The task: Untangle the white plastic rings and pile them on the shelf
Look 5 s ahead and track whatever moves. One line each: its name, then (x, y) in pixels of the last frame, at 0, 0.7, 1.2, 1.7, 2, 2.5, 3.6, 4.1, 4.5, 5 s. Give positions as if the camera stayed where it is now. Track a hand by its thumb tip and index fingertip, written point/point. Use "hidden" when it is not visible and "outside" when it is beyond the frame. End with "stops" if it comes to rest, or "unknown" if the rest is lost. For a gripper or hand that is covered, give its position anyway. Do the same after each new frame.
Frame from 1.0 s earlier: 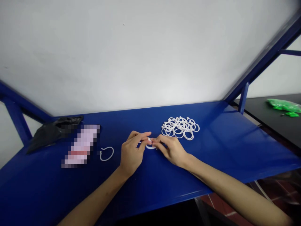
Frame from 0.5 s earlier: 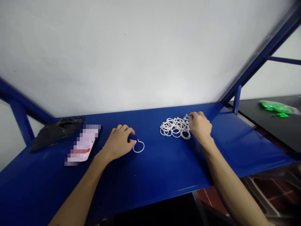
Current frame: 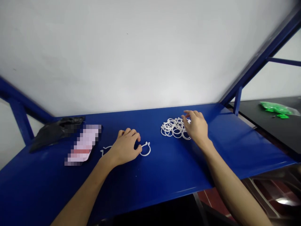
white plastic ring: (145, 149) (153, 142) (170, 123) (189, 118) hidden hidden (183, 118) stops
white plastic ring: (108, 152) (108, 152) (108, 152) (108, 152) (116, 150) (131, 146) (148, 139) (151, 140) (154, 137) (181, 120)
left hand: (140, 144)/(140, 143) (151, 138)/(151, 139) (152, 139)/(149, 131) (141, 138)/(142, 133) (120, 141)/(123, 133) (131, 141)/(133, 143) (143, 136)/(142, 139) (149, 136)/(149, 134) (153, 138)/(153, 132) (134, 126)/(142, 118)
right hand: (183, 117)/(184, 113) (156, 139)/(154, 141) (171, 122)/(167, 123) (189, 115)/(189, 114) (177, 116)/(176, 107) (174, 123)/(174, 106) (178, 119)/(165, 114) (154, 138)/(152, 138) (157, 135)/(154, 136) (175, 119)/(177, 113)

